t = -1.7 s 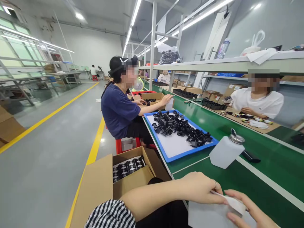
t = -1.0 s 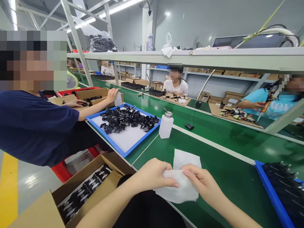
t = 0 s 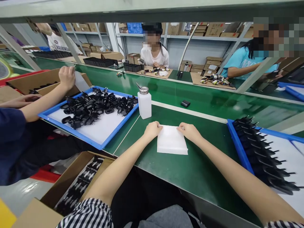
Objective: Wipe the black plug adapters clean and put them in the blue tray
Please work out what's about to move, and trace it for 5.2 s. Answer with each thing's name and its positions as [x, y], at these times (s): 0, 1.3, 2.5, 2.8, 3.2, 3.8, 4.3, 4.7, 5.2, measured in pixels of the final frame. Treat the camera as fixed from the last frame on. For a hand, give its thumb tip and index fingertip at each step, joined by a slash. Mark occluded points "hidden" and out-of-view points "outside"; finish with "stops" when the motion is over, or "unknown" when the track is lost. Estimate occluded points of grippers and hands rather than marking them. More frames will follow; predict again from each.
white cloth wipe: [172, 139] [172, 124] [170, 126] [170, 123] [173, 109] [174, 123] [176, 126] [177, 126] [172, 126]
white cloth wipe: [173, 151] [172, 126] [171, 127] [171, 125] [173, 111] [174, 124] [176, 127] [177, 127] [172, 126]
black plug adapter: [185, 103] [199, 100] [158, 126] [143, 135] stops
left hand: [160, 127]/[160, 129] [182, 127]/[178, 118] [159, 119]/[161, 119] [162, 118]/[161, 117] [168, 107]/[166, 104] [165, 114]/[165, 115] [167, 125]/[169, 125] [174, 121]/[172, 121] [178, 127]/[174, 119]
right hand: [179, 127]/[179, 130] [193, 101]/[199, 98] [170, 116]/[167, 114] [173, 111]/[173, 111] [184, 102]/[185, 102] [181, 114]/[182, 114] [185, 125]/[186, 126] [182, 118]/[180, 118] [176, 121]/[174, 116]

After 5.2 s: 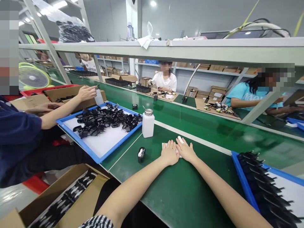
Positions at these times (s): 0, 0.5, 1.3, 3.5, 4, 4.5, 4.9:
white cloth wipe: [172, 149] [173, 152] [154, 143] [86, 186] [95, 182] [135, 178] [166, 117]
white cloth wipe: [172, 149] [173, 152] [154, 143] [86, 186] [95, 182] [135, 178] [166, 117]
black plug adapter: [135, 106] [135, 106] [135, 106] hidden [150, 161] stops
left hand: [178, 152]/[175, 142] [178, 147]/[181, 143] [154, 144]/[156, 134] [78, 185]/[85, 180] [88, 180]/[98, 170] [130, 181]/[139, 165] [125, 163]/[127, 154]
right hand: [176, 144]/[175, 139] [176, 144]/[173, 140] [158, 135]/[154, 139] unknown

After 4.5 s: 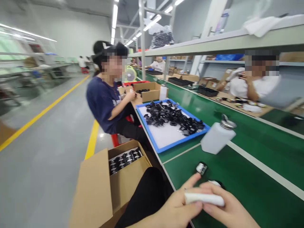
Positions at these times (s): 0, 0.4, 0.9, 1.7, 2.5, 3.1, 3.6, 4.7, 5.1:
white cloth wipe: [204, 199] [266, 142] [233, 118] [229, 120] [226, 121] [228, 121] [236, 117] [229, 121] [229, 121]
white cloth wipe: [204, 199] [266, 142] [233, 118] [229, 120] [226, 121] [228, 121] [236, 117] [229, 121] [229, 121]
black plug adapter: [217, 185] [217, 185] [217, 185] [217, 185] [212, 183] [202, 176] stops
left hand: [202, 200]/[212, 188] [184, 168]/[186, 160] [189, 171]/[192, 167] [190, 171]/[191, 167] [216, 189]/[197, 155] [207, 186]/[199, 164] stops
right hand: [198, 200]/[194, 195] [259, 139]/[256, 136] [235, 121]/[229, 113] [231, 124]/[224, 114] [228, 124]/[223, 115] [230, 124]/[224, 115] [236, 119]/[231, 114] [231, 124]/[225, 115] [231, 125]/[226, 115]

